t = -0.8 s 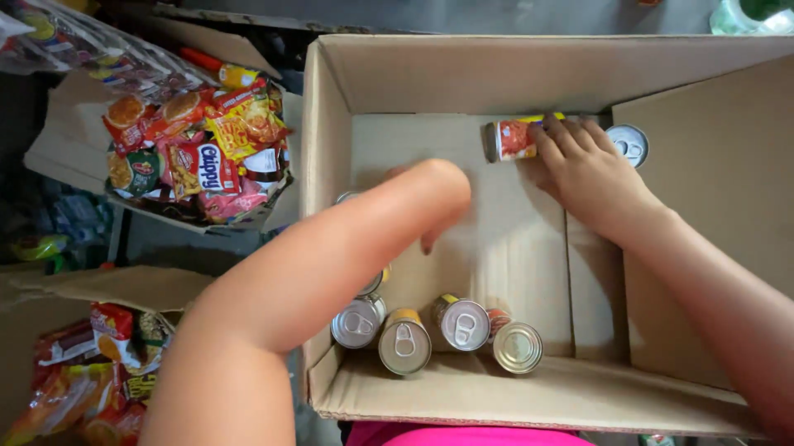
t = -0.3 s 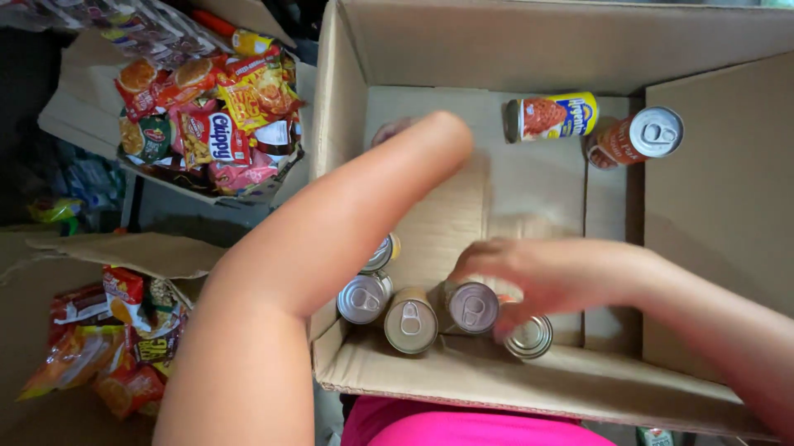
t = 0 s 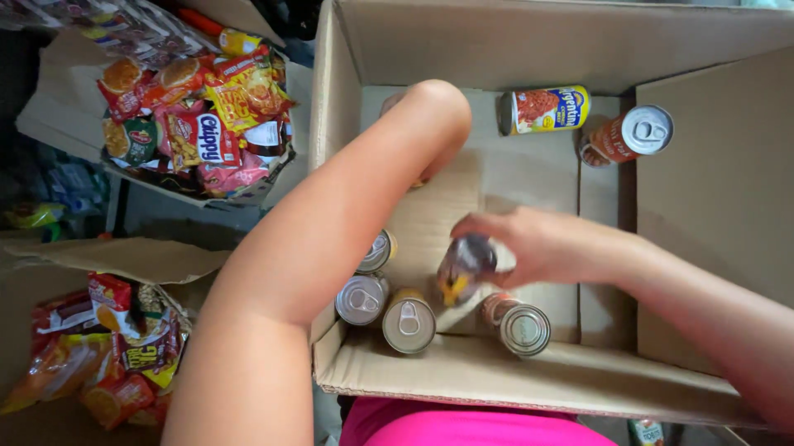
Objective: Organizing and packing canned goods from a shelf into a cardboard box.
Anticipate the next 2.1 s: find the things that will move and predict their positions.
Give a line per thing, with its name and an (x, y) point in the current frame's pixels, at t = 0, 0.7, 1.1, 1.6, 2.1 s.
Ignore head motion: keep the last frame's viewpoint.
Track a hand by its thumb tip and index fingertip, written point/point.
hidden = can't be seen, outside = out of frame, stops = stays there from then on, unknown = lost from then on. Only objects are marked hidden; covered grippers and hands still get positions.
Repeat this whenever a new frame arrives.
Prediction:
yellow Argentina can with pull tab: (376, 250) (376, 250) (386, 254) (675, 167) (674, 178)
dark and yellow label can: (465, 268) (525, 214) stops
orange and blue label can: hidden (423, 179) (441, 165) (502, 143) (467, 175)
left hand: (432, 217)/(422, 201) (433, 178)/(430, 167) (475, 144)/(486, 109) (513, 137)/(528, 99) (495, 171)/(512, 146)
right hand: (480, 289)/(452, 237) (446, 258)/(426, 204) (397, 288)/(371, 218) (744, 130)/(676, 122) (693, 160)/(695, 125)

